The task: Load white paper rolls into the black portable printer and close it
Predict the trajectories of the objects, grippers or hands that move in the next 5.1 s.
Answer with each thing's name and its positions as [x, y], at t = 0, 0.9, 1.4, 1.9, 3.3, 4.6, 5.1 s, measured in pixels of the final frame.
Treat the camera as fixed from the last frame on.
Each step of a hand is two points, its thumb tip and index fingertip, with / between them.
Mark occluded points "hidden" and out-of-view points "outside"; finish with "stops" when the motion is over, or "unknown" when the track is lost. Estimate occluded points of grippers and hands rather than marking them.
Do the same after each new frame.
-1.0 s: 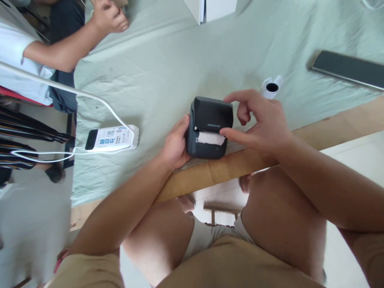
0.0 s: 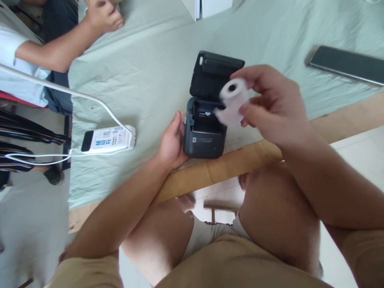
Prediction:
thick white paper roll with small core: [234, 99] [237, 110] stops
thin white paper roll with wide black core: [265, 89] [265, 89] [268, 92] [284, 74] [205, 119] hidden hidden
left hand: [178, 106]/[203, 102] [176, 105]/[202, 104] [176, 104]/[203, 102] [184, 101]/[207, 109] [199, 114]/[200, 118] [207, 127]/[200, 112] [199, 118]/[200, 116]
right hand: [230, 112]/[218, 87] [262, 94]/[268, 65] [249, 102]/[259, 75] [257, 98]/[277, 69] [218, 112]/[197, 107] [227, 118]/[243, 128] [210, 129]/[240, 143]

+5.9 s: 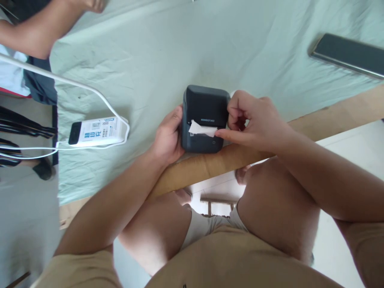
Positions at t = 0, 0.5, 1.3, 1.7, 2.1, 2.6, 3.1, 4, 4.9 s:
thick white paper roll with small core: [237, 98] [237, 98] [237, 98] [237, 98] [237, 98] [237, 98] [259, 85] [224, 98] [203, 117]
thin white paper roll with wide black core: hidden [209, 116] [208, 114] [220, 126] [286, 71] [261, 84] stops
left hand: [182, 101]/[193, 112] [183, 102]/[199, 105] [182, 103]/[201, 100] [176, 96]/[202, 95] [173, 99]/[201, 97] [176, 99]/[202, 95] [178, 94]/[201, 95] [200, 106]/[202, 110] [208, 123]/[197, 104]
right hand: [218, 132]/[239, 119] [219, 112]/[236, 102] [215, 113]/[213, 106] [228, 126]/[222, 106] [252, 83]/[276, 76] [248, 95]/[249, 73] [243, 101]/[254, 83] [221, 111]/[222, 92] [204, 134]/[206, 132]

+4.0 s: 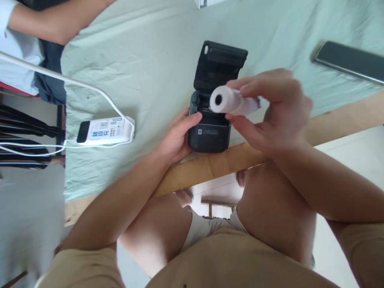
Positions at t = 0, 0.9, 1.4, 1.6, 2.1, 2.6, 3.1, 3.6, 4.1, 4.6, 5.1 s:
thick white paper roll with small core: [231, 101] [208, 118] hidden hidden hidden hidden hidden hidden [213, 115] [226, 109] [253, 96]
left hand: [206, 108]/[207, 112] [213, 124]/[202, 106] [213, 129]/[202, 104] [214, 122]/[202, 103] [210, 116]/[205, 111] [203, 107]/[206, 108] [189, 103]/[201, 110] [188, 106]/[198, 110] [189, 100]/[202, 109] [189, 100]/[202, 110] [189, 103]/[203, 108]
right hand: [227, 113]/[229, 95] [209, 135]/[211, 133] [246, 99]/[239, 87] [222, 116]/[223, 88] [217, 122]/[214, 96] [218, 121]/[214, 94] [221, 114]/[217, 90] [220, 124]/[227, 92] [221, 99]/[229, 99] [233, 113]/[221, 91] [237, 109]/[240, 97]

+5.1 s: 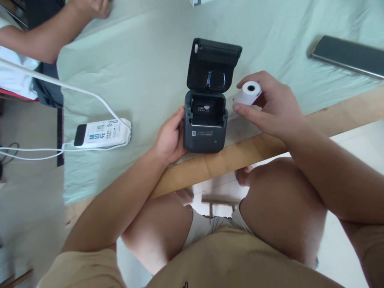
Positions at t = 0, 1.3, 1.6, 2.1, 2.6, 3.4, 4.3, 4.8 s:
thick white paper roll with small core: [247, 95] [237, 105] stops
thin white paper roll with wide black core: hidden hidden [209, 105] [206, 118] hidden hidden hidden hidden
left hand: [184, 103]/[198, 108] [195, 105]/[201, 111] [194, 107]/[200, 111] [208, 127]/[195, 100] [207, 127]/[195, 102] [202, 114]/[200, 116] [185, 97]/[203, 105] [181, 97]/[193, 113]

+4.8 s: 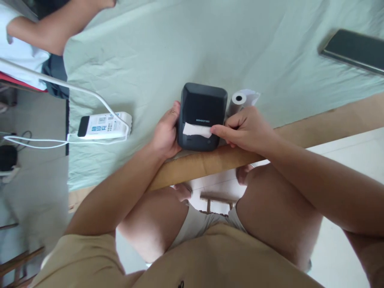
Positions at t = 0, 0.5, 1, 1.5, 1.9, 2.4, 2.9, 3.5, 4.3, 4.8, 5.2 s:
thick white paper roll with small core: [238, 103] [238, 103] [238, 103] [238, 103] [237, 100] [211, 98] [199, 114] hidden hidden hidden [206, 112]
thin white paper roll with wide black core: hidden [206, 114] [249, 75] [271, 76] stops
left hand: [181, 92]/[193, 109] [185, 94]/[197, 104] [185, 92]/[196, 106] [182, 92]/[197, 105] [181, 95]/[196, 104] [192, 96]/[202, 106] [196, 106]/[196, 101] [204, 121]/[193, 92] [185, 95]/[196, 102] [186, 96]/[193, 104] [185, 91]/[196, 104]
right hand: [205, 129]/[235, 144] [213, 96]/[208, 99] [240, 89]/[226, 66] [266, 89]/[267, 65] [232, 109]/[227, 95] [220, 105]/[206, 94] [201, 119]/[201, 126] [231, 97]/[229, 73] [216, 110]/[215, 85] [214, 118]/[218, 85] [220, 87]/[225, 90]

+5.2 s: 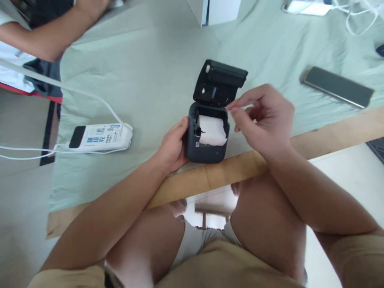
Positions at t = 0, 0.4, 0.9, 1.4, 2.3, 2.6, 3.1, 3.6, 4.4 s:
thick white paper roll with small core: [211, 128] [211, 130] [241, 117] stops
thin white paper roll with wide black core: [267, 100] [267, 100] [267, 100] [267, 100] [229, 115] [209, 123] [211, 129] hidden hidden
left hand: [192, 108]/[200, 119] [195, 108]/[199, 124] [189, 106]/[208, 115] [191, 108]/[209, 121] [203, 118]/[205, 121] [204, 120]/[204, 122] [214, 140]/[201, 111] [211, 134]/[202, 113] [188, 109]/[207, 111]
right hand: [228, 108]/[232, 111] [214, 133]/[205, 117] [233, 126]/[232, 114] [273, 106]/[278, 86] [232, 125]/[227, 104] [217, 121]/[209, 125] [235, 121]/[226, 106] [219, 136]/[244, 156] [214, 131]/[231, 156]

